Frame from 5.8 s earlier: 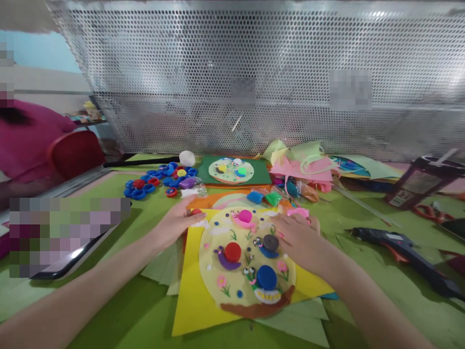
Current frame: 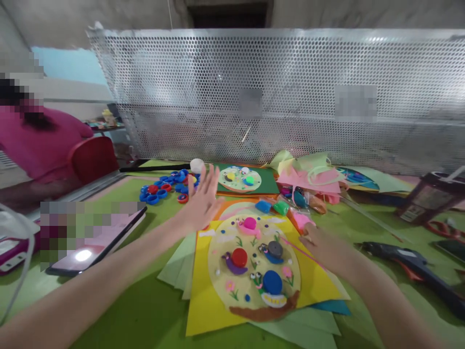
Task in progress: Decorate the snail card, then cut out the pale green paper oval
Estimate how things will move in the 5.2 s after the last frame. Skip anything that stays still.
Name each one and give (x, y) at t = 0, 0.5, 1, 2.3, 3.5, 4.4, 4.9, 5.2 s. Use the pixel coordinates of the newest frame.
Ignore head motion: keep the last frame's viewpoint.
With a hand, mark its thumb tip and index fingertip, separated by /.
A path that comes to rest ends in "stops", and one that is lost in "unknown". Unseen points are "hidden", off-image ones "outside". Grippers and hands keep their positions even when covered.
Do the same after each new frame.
bag of pink clay: (302, 221) (302, 221) (302, 220) (307, 221) (306, 221) (305, 225) (315, 232) (315, 232)
bag of dark teal clay: (299, 198) (299, 198) (299, 198) (299, 198) (299, 198) (299, 198) (298, 196) (308, 189)
left hand: (225, 195)/(217, 169) (231, 203)/(233, 192) (235, 203)/(238, 187) (239, 256)/(247, 225) (238, 256)/(246, 224) (214, 215)/(226, 199) unknown
right hand: (302, 236)/(303, 240) (301, 237)/(304, 240) (301, 238)/(303, 240) (298, 248)/(312, 261) (312, 232)/(315, 241) (314, 228)/(309, 225) (296, 198)/(298, 192) (303, 194)/(309, 181)

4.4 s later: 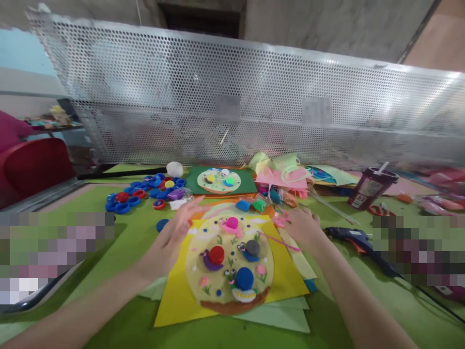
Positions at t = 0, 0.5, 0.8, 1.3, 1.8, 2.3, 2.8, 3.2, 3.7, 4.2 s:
pink bottle-cap snail with blue clay body: hidden hidden hidden hidden hidden hidden hidden (259, 184) (240, 227) (237, 248)
bag of pink clay: (280, 220) (288, 225) stops
bag of dark teal clay: (275, 196) (273, 194) (281, 188) (294, 192) (281, 211) stops
right hand: (288, 222)/(284, 220) (273, 196)/(274, 191) (278, 192)/(282, 180) (291, 187)/(290, 193) (262, 190)/(262, 184) (262, 193)/(262, 187) (260, 189)/(261, 183) (262, 186)/(262, 190) (250, 230)/(245, 230) (249, 237)/(247, 242)

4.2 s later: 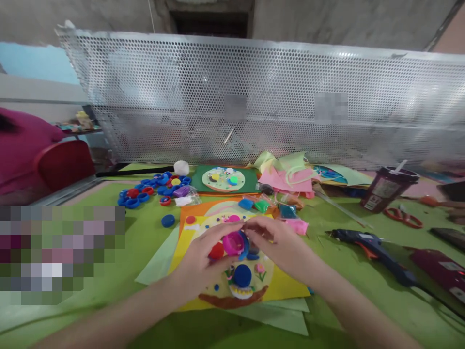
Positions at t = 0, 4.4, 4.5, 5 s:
left hand: (238, 253)/(243, 226) (221, 238)/(222, 245) (222, 238)/(222, 247) (220, 233)/(222, 230)
right hand: (247, 234)/(245, 239) (243, 247)/(241, 239) (243, 246)/(241, 238) (241, 240)/(241, 239)

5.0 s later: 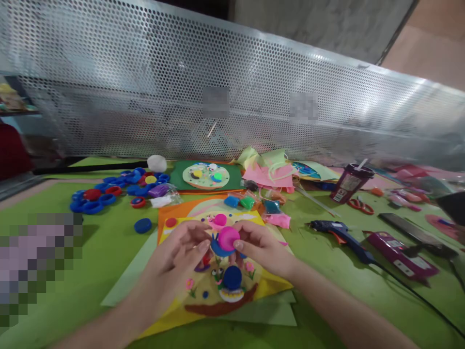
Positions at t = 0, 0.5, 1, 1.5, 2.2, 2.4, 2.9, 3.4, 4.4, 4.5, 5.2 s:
pink bottle-cap snail with blue clay body: (227, 240) (227, 241) (226, 244) (225, 247) (225, 258) (227, 256) (225, 250) (226, 244) (248, 216) (250, 213) (254, 216)
left hand: (207, 238)/(209, 233) (211, 244)/(209, 227) (218, 254)/(215, 229) (223, 265)/(218, 233) (226, 283)/(217, 259) (224, 276)/(218, 258) (219, 264)/(214, 234) (216, 256)/(214, 233) (208, 238)/(211, 237) (208, 238)/(213, 229) (217, 242)/(212, 247)
right hand: (232, 244)/(230, 242) (231, 252)/(231, 239) (229, 259)/(230, 242) (233, 267)/(223, 233) (228, 291)/(218, 245) (230, 286)/(220, 243) (228, 277)/(221, 235) (230, 265)/(226, 234) (248, 218)/(252, 210) (250, 216)/(253, 209) (256, 216)/(255, 211)

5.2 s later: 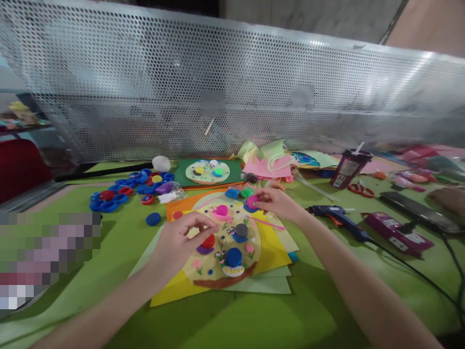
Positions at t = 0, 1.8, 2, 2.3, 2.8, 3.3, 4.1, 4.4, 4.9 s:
pink bottle-cap snail with blue clay body: (252, 204) (250, 207) (250, 209) (249, 207) (248, 211) (232, 247) (257, 213) (264, 213) (263, 214)
right hand: (254, 203)/(253, 199) (250, 207)/(249, 204) (249, 209)/(249, 206) (247, 210)/(252, 205) (248, 214)/(252, 210) (238, 250)/(235, 241) (256, 215)/(257, 212) (265, 211)/(265, 211) (263, 212)/(263, 210)

